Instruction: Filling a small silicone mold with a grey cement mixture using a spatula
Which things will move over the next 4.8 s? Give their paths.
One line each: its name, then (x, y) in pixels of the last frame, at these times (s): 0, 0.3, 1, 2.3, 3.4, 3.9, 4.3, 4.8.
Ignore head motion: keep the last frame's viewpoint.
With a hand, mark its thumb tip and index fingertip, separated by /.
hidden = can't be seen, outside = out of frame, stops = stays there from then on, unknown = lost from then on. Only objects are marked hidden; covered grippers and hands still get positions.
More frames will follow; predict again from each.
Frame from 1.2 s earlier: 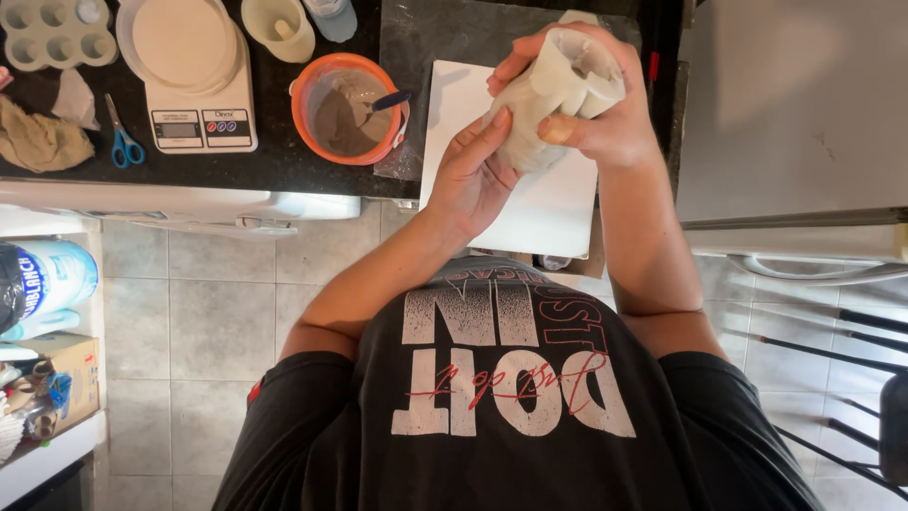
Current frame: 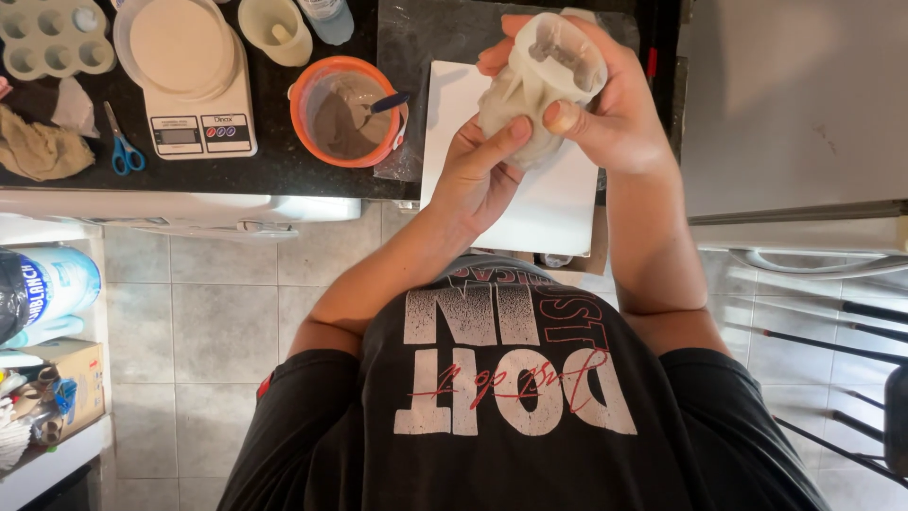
translucent white silicone mold: (542, 85) (546, 88) (533, 69) (579, 104) (568, 103) (575, 118) (561, 109) (545, 109)
left hand: (522, 125)/(533, 86) (517, 132)/(537, 94) (473, 106)/(508, 77) (494, 89)/(564, 97) (489, 132)/(549, 111) (499, 144)/(550, 120) (487, 147)/(538, 115) (477, 143)/(520, 100)
right hand: (554, 118)/(513, 25) (572, 119)/(508, 37) (512, 142)/(587, 33) (556, 167)/(551, 159) (614, 287)/(591, 176) (610, 298)/(582, 177) (552, 288)/(545, 187) (576, 245)/(594, 195)

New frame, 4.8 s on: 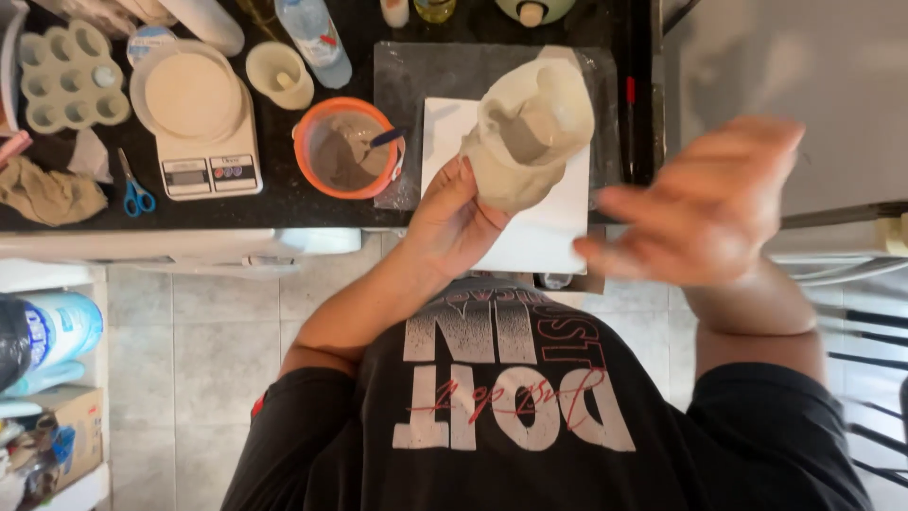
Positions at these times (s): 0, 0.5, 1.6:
translucent white silicone mold: (529, 132) (551, 130) (524, 156)
left hand: (469, 165)/(506, 125) (501, 170)/(523, 141) (494, 177)/(489, 147)
right hand: (564, 251)/(576, 204) (523, 184)/(517, 89) (488, 179)/(499, 133)

